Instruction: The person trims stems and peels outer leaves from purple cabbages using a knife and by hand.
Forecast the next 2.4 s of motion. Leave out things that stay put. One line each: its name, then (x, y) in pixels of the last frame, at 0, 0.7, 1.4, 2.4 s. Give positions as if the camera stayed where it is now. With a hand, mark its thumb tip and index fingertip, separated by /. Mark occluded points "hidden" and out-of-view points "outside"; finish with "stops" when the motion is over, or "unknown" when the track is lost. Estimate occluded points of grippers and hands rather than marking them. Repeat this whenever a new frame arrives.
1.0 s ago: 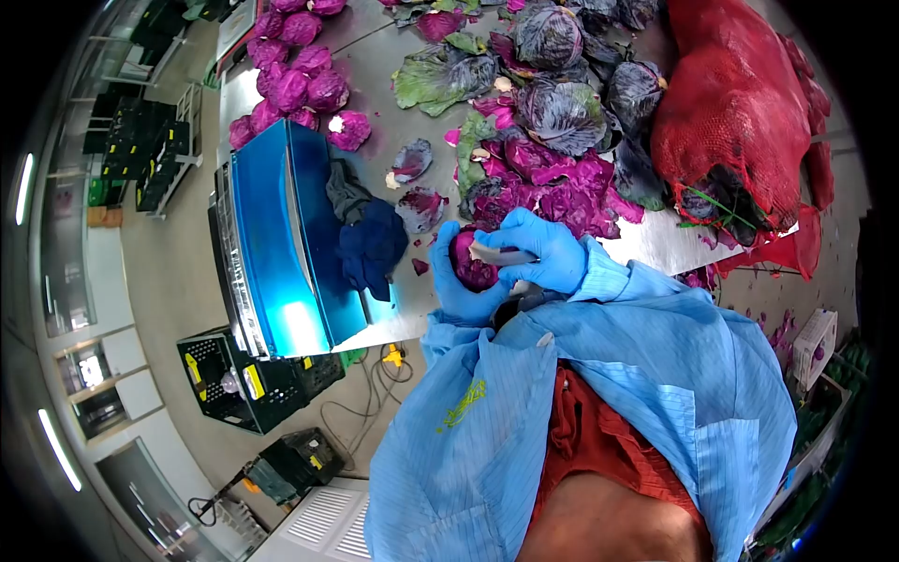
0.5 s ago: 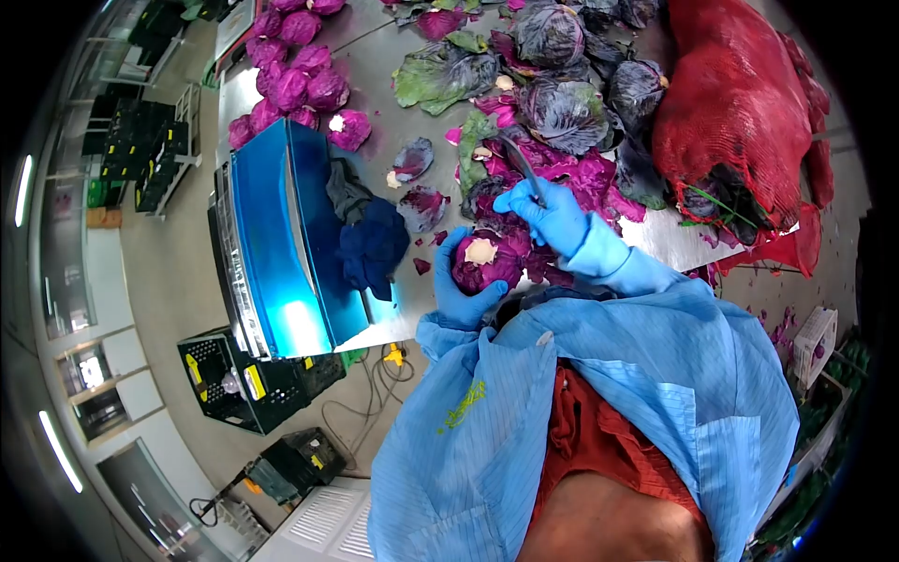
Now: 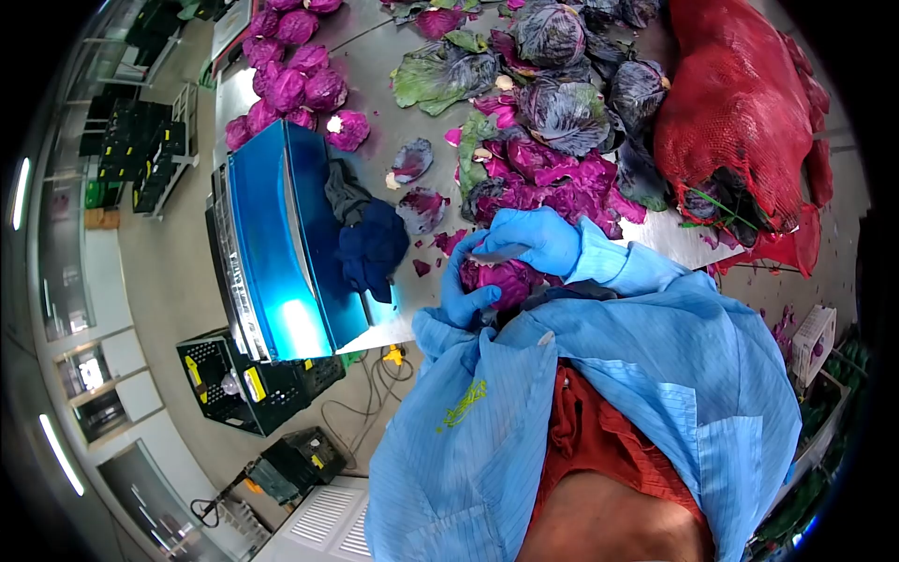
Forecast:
peeled purple cabbage: (496, 280) (415, 178) (227, 80) (264, 53)
small knife: (501, 254) (537, 162) (515, 163) (509, 186)
left hand: (497, 295)/(483, 237) (387, 194)/(436, 164) (241, 75)/(230, 99) (363, 78)/(348, 42)
right hand: (496, 259)/(479, 250) (531, 195)/(523, 169) (512, 188)/(502, 176) (516, 206)/(514, 204)

